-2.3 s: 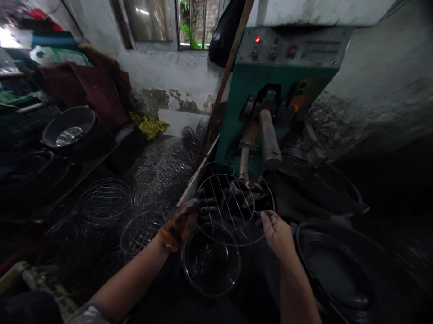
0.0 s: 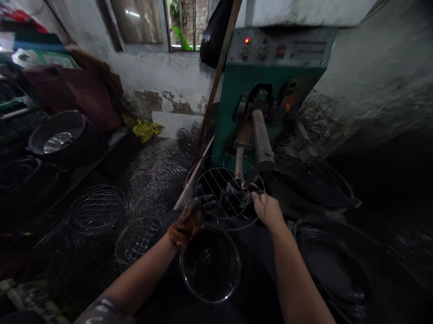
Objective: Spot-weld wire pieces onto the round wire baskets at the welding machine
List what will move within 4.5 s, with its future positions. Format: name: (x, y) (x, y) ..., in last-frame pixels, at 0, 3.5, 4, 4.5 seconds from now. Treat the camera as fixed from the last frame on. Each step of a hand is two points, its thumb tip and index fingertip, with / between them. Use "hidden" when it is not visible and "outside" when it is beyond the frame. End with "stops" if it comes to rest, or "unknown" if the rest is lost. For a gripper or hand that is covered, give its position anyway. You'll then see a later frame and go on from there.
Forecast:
round wire basket: (224, 197) (227, 207) (226, 208) (233, 212)

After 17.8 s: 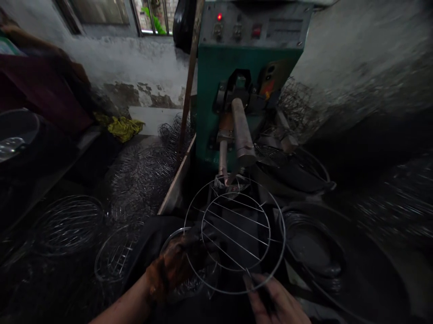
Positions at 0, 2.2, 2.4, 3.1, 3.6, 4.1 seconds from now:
round wire basket: hidden (216, 205) (211, 201) (206, 194) (205, 181) (205, 179)

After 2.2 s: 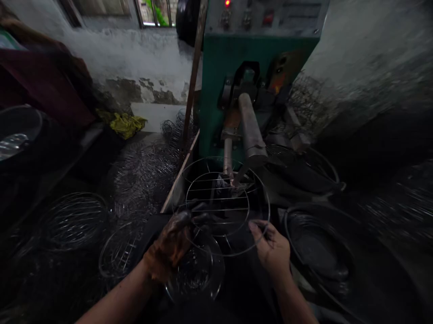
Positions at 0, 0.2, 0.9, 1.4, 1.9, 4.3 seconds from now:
round wire basket: (221, 205) (215, 202) (210, 194) (209, 181) (209, 178) (209, 190)
right hand: (250, 223)/(247, 225) (246, 216)/(244, 217) (242, 202)/(241, 206) (240, 184)/(239, 191) (239, 181)/(237, 185) (242, 206)/(239, 209)

